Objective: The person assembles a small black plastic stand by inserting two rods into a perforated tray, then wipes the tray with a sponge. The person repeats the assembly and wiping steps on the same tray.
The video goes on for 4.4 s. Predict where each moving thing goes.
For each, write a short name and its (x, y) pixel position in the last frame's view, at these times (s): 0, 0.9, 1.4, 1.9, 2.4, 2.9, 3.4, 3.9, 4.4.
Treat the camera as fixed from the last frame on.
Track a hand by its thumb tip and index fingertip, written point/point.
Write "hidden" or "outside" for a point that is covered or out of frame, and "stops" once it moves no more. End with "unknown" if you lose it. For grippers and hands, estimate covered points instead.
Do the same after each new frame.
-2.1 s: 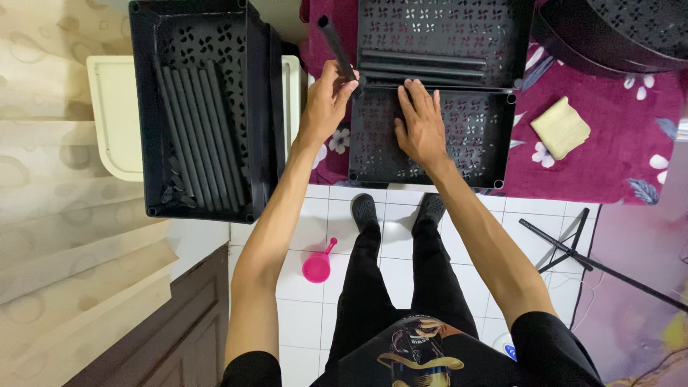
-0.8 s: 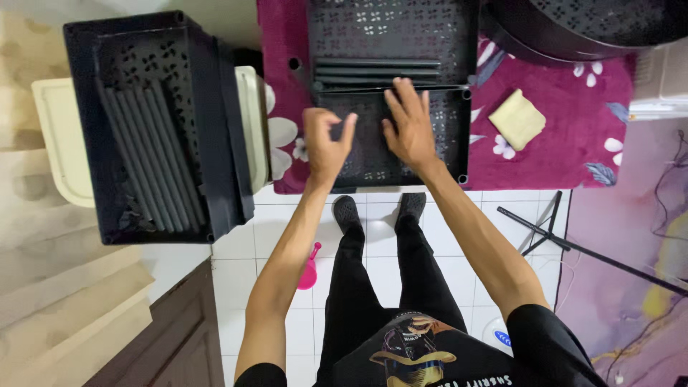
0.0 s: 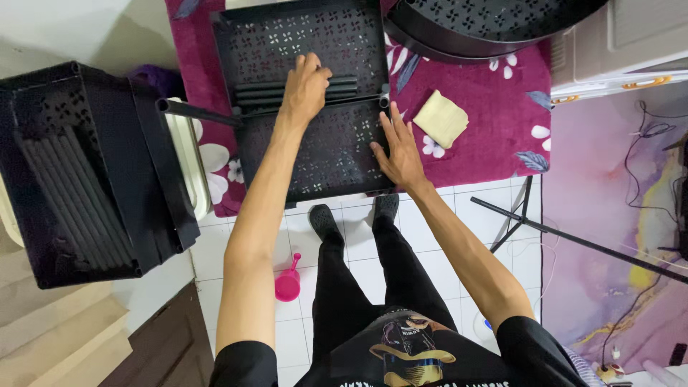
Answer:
black plastic rod: (296, 83) (363, 50) (380, 67) (400, 74) stops
black plastic rod: (296, 92) (296, 92) (296, 92) (296, 92) (296, 92) (300, 82) (306, 65) (195, 150) (193, 193)
left hand: (326, 84)/(329, 78) (369, 51)/(367, 33) (390, 73)/(387, 57) (410, 81)/(392, 79) (382, 104)/(366, 84) (288, 88)/(291, 76) (293, 82)/(290, 68) (231, 169)/(225, 161) (228, 188)/(221, 180)
right hand: (374, 145)/(383, 113) (382, 141)/(388, 112) (380, 144)/(387, 113) (383, 141)/(387, 114) (381, 148)/(384, 120) (334, 136)/(332, 100) (335, 135)/(332, 98) (315, 166)/(315, 141) (314, 179)/(309, 174)

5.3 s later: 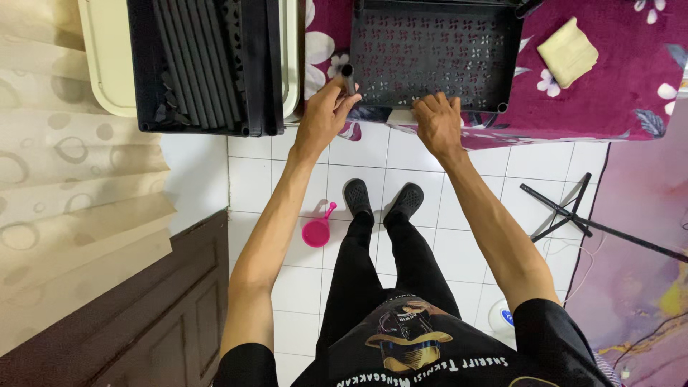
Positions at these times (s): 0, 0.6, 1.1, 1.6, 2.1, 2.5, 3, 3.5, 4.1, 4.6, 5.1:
black perforated rectangular tray: (432, 57) (432, 57) (432, 57) (432, 57) (432, 57) (432, 57) (432, 57) (432, 57) (432, 57) (432, 57) (451, 65)
black plastic rod: (348, 83) (346, 95) (361, 93) (361, 93) (361, 93) (361, 93) (361, 93) (361, 93) (361, 93) (361, 93) (387, 69)
black plastic rod: outside outside outside outside outside outside outside (595, 76) (669, 76) (623, 83) (604, 73)
left hand: (359, 96)/(353, 89) (359, 95)/(346, 101) (374, 121)/(356, 124) (443, 31)/(442, 8) (445, 32)/(444, 1) (435, 30)/(448, 6) (502, 18)/outside (549, 90)/(549, 74) (459, 118)/(460, 116) (458, 117)/(453, 117) (465, 119)/(458, 119)
right hand: (416, 110)/(415, 107) (414, 109)/(413, 108) (414, 111)/(416, 105) (490, 68)/(501, 60) (491, 73)/(500, 65) (488, 74)/(499, 64) (499, 83)/(513, 70) (497, 124)/(512, 108) (541, 104)/(550, 96) (527, 109)/(536, 102) (521, 109)/(533, 103)

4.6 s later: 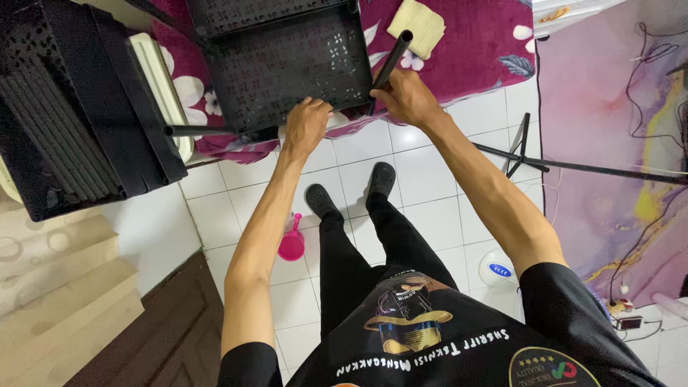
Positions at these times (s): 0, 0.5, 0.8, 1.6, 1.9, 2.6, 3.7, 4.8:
black perforated rectangular tray: (292, 73) (291, 72) (287, 94) (286, 124) (297, 140) (296, 106) (295, 123) (284, 61)
black plastic rod: (172, 22) (181, 24) (208, 38) (314, 56) (333, 89) (340, 137) (356, 126) (340, 152)
black plastic rod: hidden hidden (357, 24) (407, 148) (430, 165) (399, 154) (399, 171) (399, 102)
black plastic rod: (202, 130) (192, 111) (159, 56) (181, 101) (197, 132) hidden (298, 79) (313, 120)
black plastic rod: (390, 65) (388, 53) (377, 36) (429, 144) (446, 154) (400, 70) (389, 77) outside
left hand: (331, 113)/(328, 114) (333, 115)/(326, 117) (323, 121)/(320, 114) (310, 105)/(288, 113) (272, 84)/(278, 91) (279, 65)/(282, 34) (308, 113)/(274, 67) (327, 139)/(253, 76)
right hand: (375, 92)/(380, 84) (376, 92)/(384, 83) (371, 79)/(379, 72) (381, 124)/(381, 122) (381, 110)/(378, 121) (342, 23)/(348, 43) (339, 85)/(341, 57) (346, 129)/(342, 107)

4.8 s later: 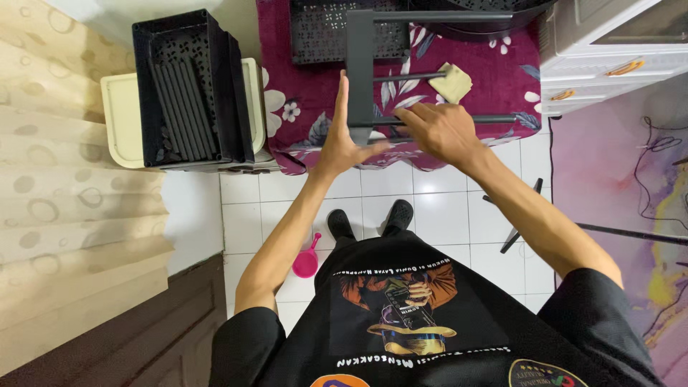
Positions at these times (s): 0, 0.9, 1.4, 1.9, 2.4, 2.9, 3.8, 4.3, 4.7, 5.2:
black perforated rectangular tray: (360, 77) (361, 71) (368, 75) (345, 79) (357, 77) (366, 85) (357, 144) (354, 134) (359, 132) (335, 96)
black plastic rod: (396, 140) (394, 166) (391, 173) (388, 181) (434, 153) (433, 144) (461, 119) (454, 114) (448, 114) (432, 40)
black plastic rod: (441, 119) (453, 132) (443, 140) (443, 34) (470, 19) (504, 1) (418, 89) (401, 81) (409, 78) (398, 72)
black plastic rod: (410, 76) (409, 101) (406, 109) (377, 126) (416, 123) (388, 183) (427, 220) (415, 210) (421, 210) (419, 159)
black plastic rod: (443, 16) (464, 14) (468, 33) outside (439, 21) (426, 58) (413, 159) (399, 152) (401, 147) (378, 142)
left hand: (381, 138)/(342, 79) (378, 125)/(348, 85) (381, 131)/(357, 91) (358, 49)/(315, 4) outside (365, 81)/(379, 19) (370, 152)/(344, 85) (370, 142)/(345, 74) (378, 143)/(354, 77) (354, 84)/(317, 20)
right hand: (399, 130)/(400, 112) (393, 138)/(403, 120) (397, 136)/(412, 152) (387, 151)/(387, 129) (375, 159)/(374, 141) (385, 142)/(387, 111) (405, 123)/(411, 107) (405, 118)/(411, 101) (407, 112)/(418, 117) (380, 181)/(381, 152)

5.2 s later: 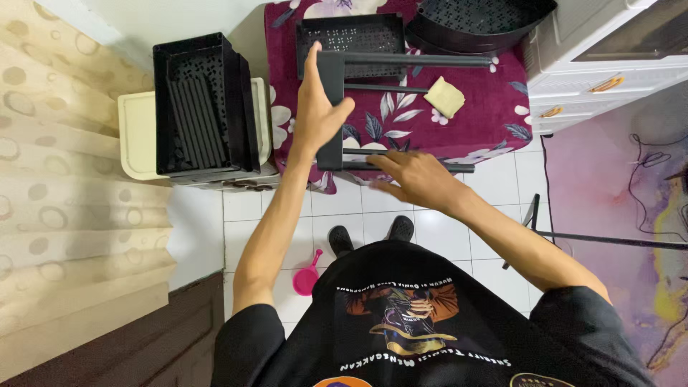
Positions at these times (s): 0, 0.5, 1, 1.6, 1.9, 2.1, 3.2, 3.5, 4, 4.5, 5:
black perforated rectangular tray: (330, 110) (335, 78) (336, 81) (335, 85) (333, 83) (335, 79) (341, 107) (347, 108) (347, 95) (336, 86) (336, 86)
black perforated rectangular tray: (350, 45) (350, 45) (350, 45) (350, 45) (350, 45) (350, 45) (350, 45) (350, 45) (350, 45) (350, 45) outside
black plastic rod: (417, 59) (409, 33) (409, 38) (407, 48) (405, 38) (410, 38) (289, 31) (285, 54) (282, 47) (274, 49) (274, 49)
black plastic rod: (387, 88) (386, 82) (384, 83) (379, 79) (380, 81) (383, 81) (413, 45) (412, 43) (409, 34) (399, 41) (399, 41)
black plastic rod: (409, 167) (406, 125) (404, 128) (398, 136) (400, 128) (400, 129) (287, 94) (285, 128) (290, 122) (276, 115) (276, 115)
black plastic rod: (371, 152) (371, 140) (367, 141) hidden hidden hidden (428, 108) (422, 121) (422, 113) (407, 106) (407, 106)
left hand: (347, 99)/(314, 42) (350, 63)/(323, 18) (353, 132)/(321, 77) (352, 136)/(318, 90) (353, 137)/(318, 93) (352, 134)/(320, 88) (296, 126)/(282, 113) (306, 138)/(295, 123) (309, 126)/(295, 114) (319, 137)/(310, 137) (333, 68)/(330, 64)
right hand: (372, 187)/(373, 160) (372, 133)/(373, 117) (370, 136)/(373, 122) (364, 141)/(371, 131) (362, 138)/(369, 130) (363, 135)/(366, 121) (375, 146)/(373, 141) (381, 144)/(377, 141) (383, 131)/(376, 125) (363, 132)/(361, 123) (356, 96)/(357, 76)

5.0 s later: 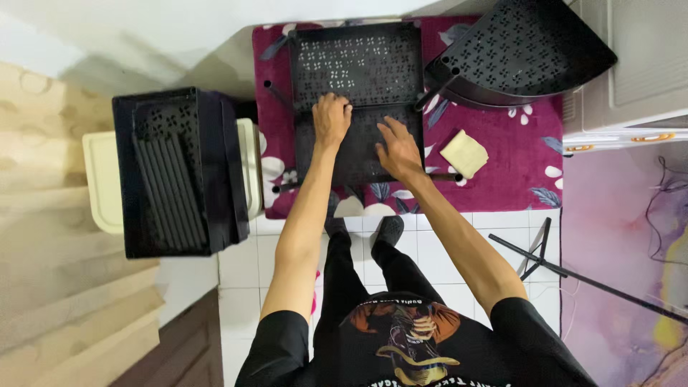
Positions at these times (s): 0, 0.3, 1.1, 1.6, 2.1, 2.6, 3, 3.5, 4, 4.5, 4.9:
black perforated rectangular tray: (357, 66) (358, 64) (372, 23) (391, 15) (357, 74) (399, 168) (398, 228) (409, 267) (408, 261) (418, 260) (476, 272)
folded yellow sponge cloth: (464, 154) (464, 154) (464, 154) (464, 154) (464, 154) (464, 154) (464, 154) (464, 154) (438, 165) (499, 179) (509, 279)
left hand: (350, 106)/(347, 102) (353, 102)/(352, 103) (359, 14)/(360, 14) (387, 73)/(383, 57) (428, 172)/(318, 164) (384, 263)/(342, 209) (385, 290)/(358, 247) (396, 296)/(380, 260) (396, 284)/(377, 251) (407, 292)/(385, 258) (458, 325)/(445, 292)
right hand: (378, 146)/(380, 124) (378, 139)/(383, 105) (395, 94)/(402, 56) (443, 115)/(472, 97) (427, 193)/(437, 182) (494, 241)/(524, 208) (470, 280)/(479, 250) (485, 216)/(486, 206) (442, 172)/(455, 148) (494, 188)/(501, 180) (486, 275)/(507, 267)

